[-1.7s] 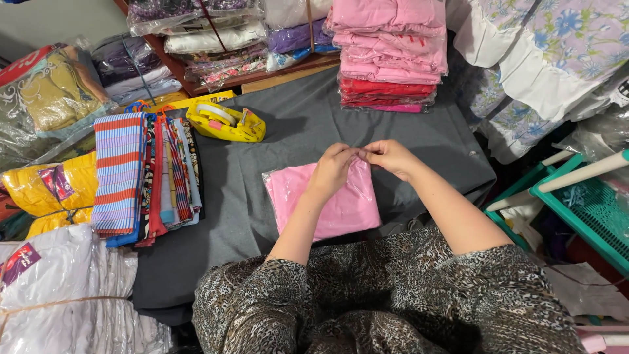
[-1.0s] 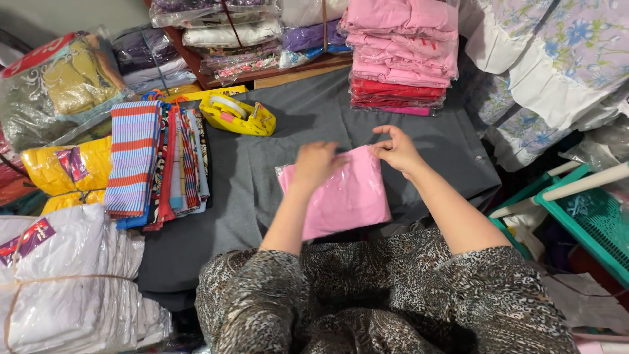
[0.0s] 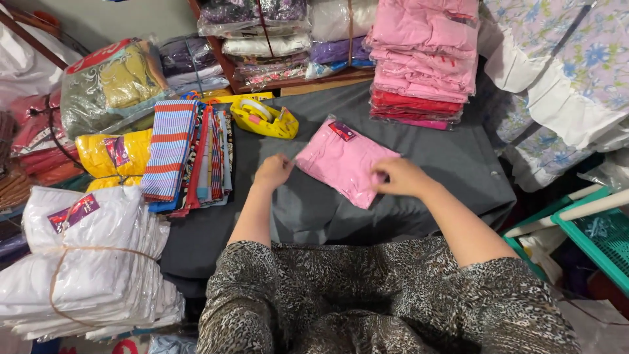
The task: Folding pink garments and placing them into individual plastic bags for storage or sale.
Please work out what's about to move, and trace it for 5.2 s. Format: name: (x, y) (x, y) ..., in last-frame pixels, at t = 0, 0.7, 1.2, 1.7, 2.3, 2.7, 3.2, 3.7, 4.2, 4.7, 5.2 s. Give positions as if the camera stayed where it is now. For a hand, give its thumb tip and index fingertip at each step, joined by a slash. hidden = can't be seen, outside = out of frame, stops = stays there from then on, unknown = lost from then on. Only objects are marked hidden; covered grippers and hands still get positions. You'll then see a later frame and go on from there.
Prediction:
pink garment in clear bag: (425, 22) (425, 22) (425, 22) (427, 7) (342, 161) (342, 167) (368, 138) (339, 161) (342, 175) (349, 169) (342, 168)
left hand: (288, 166)/(288, 164) (357, 174)/(354, 148) (363, 178)/(353, 155) (350, 148)/(345, 138) (327, 153)/(316, 150) (327, 161)/(327, 135) (322, 145)/(335, 129) (321, 174)/(313, 156) (345, 185)/(369, 149) (364, 146)/(345, 147) (322, 162)/(311, 165)
right hand: (380, 188)/(374, 173) (365, 155)/(361, 138) (359, 145)/(355, 131) (406, 41)/(403, 20) (382, 157)/(378, 152) (365, 170)/(388, 134) (382, 146)/(396, 125) (379, 194)/(366, 181) (378, 170)/(377, 165) (362, 173)/(359, 166) (381, 156)/(385, 165)

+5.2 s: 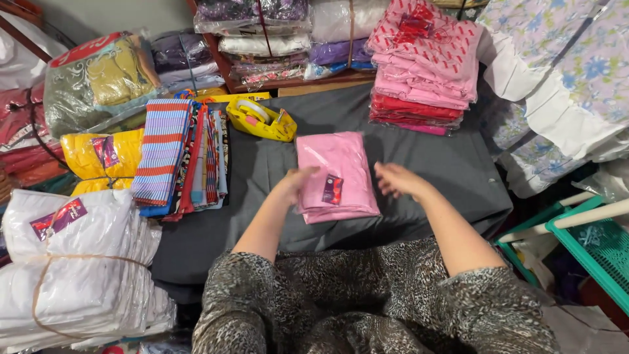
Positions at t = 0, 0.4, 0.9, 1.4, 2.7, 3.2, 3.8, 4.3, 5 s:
pink garment in red-printed bag: (425, 33) (425, 33) (425, 33) (425, 33) (337, 162) (335, 166) (335, 166) (332, 160) (335, 165)
left hand: (316, 168)/(304, 170) (322, 178)/(306, 168) (336, 180)/(334, 157) (337, 181)/(333, 160) (322, 151)/(300, 139) (331, 160)/(325, 139) (335, 167)/(331, 145) (304, 152)/(297, 149) (305, 156)/(298, 161)
right hand: (376, 163)/(380, 172) (360, 184)/(375, 189) (344, 178)/(337, 154) (355, 152)/(351, 133) (373, 174)/(377, 183) (350, 161)/(352, 131) (340, 158)/(337, 137) (355, 157)/(363, 153) (366, 156)/(368, 155)

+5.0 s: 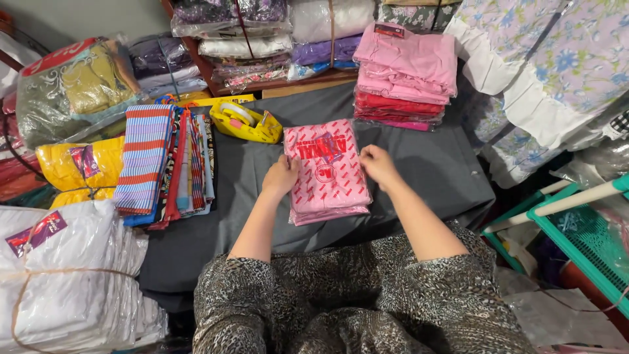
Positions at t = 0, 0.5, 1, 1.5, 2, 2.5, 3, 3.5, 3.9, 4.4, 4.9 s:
pink garment in red-printed bag: (326, 167) (336, 167) (414, 173) stops
pink garment in clear bag: (406, 55) (406, 55) (406, 55) (405, 58) (347, 175) (328, 162) (322, 166) (315, 178) stops
pink garment in clear bag: hidden hidden hidden hidden (409, 66) (409, 66) (409, 66) (409, 66) (409, 66) (402, 68) (334, 122)
left hand: (296, 160)/(289, 164) (307, 166)/(290, 158) (327, 179)/(316, 150) (327, 160)/(318, 144) (325, 148)/(330, 151) (309, 157)/(293, 144) (296, 166)/(290, 165) (336, 179)/(326, 153) (330, 171)/(317, 143) (307, 137)/(297, 123) (272, 119)/(297, 121)
right hand: (357, 157)/(359, 156) (369, 162)/(370, 163) (464, 89)/(467, 93) (446, 90)/(452, 91) (376, 151)/(372, 156) (359, 172)/(370, 175) (360, 176)/(370, 186) (343, 164)/(340, 144) (379, 115)/(391, 91) (421, 76)/(418, 72) (374, 129)/(368, 126)

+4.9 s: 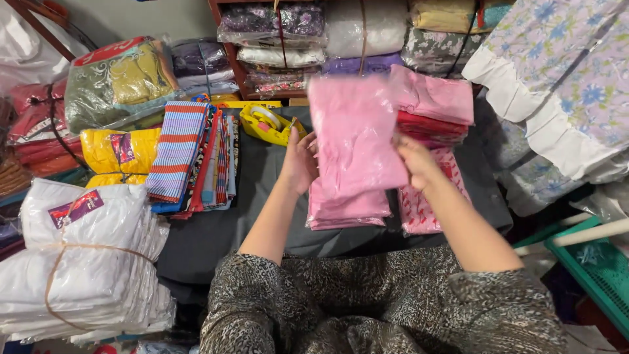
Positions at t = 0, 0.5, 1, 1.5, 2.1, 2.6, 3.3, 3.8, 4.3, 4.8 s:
pink garment in clear bag: (357, 136) (361, 147) (346, 174) (342, 157) (347, 171) (355, 166) stops
pink garment in clear bag: (432, 94) (432, 94) (432, 94) (432, 94) (432, 94) (432, 94) (432, 94) (431, 85) (360, 145) (361, 119)
left hand: (297, 129)/(319, 132) (320, 151)/(324, 141) (325, 167)/(309, 149) (318, 140)/(333, 151) (319, 162)/(306, 156) (335, 171)/(325, 144) (346, 183)/(341, 162) (318, 147)/(311, 130) (343, 143)/(343, 150) (343, 152)/(331, 123)
right hand: (394, 145)/(388, 142) (384, 158)/(387, 141) (375, 169)/(384, 153) (377, 149)/(357, 136) (364, 174)/(379, 149) (354, 175)/(366, 137) (364, 164)/(364, 145) (430, 113)/(434, 104) (386, 137)/(380, 132) (407, 131)/(400, 121)

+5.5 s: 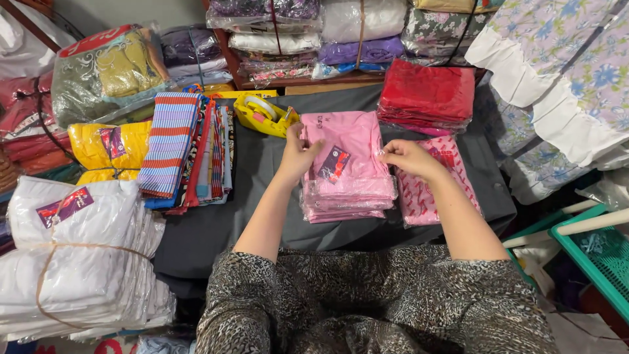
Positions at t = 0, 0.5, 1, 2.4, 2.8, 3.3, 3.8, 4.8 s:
pink garment in clear bag: (346, 157) (353, 215) hidden (371, 268) (361, 249) (373, 150) (346, 150) (341, 157)
left hand: (324, 141)/(303, 126) (347, 166)/(333, 113) (343, 212)/(342, 202) (364, 193)/(365, 180) (337, 156)/(339, 146) (343, 145)/(340, 130) (326, 140)/(313, 124) (322, 145)/(307, 132)
right hand: (382, 158)/(381, 155) (369, 190)/(363, 158) (357, 202)/(357, 199) (350, 278)/(353, 282) (389, 261)/(386, 243) (401, 116)/(405, 118) (371, 145)/(384, 125) (364, 154)/(376, 132)

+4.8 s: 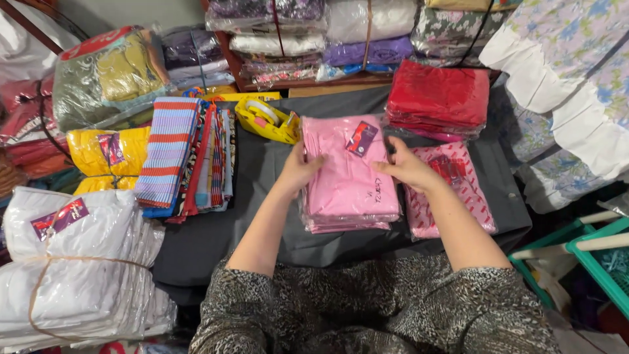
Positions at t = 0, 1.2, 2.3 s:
left hand: (330, 156)/(313, 141) (346, 156)/(340, 122) (374, 173)/(373, 163)
right hand: (374, 164)/(387, 140) (359, 160)/(361, 135) (517, 255)/(516, 249)

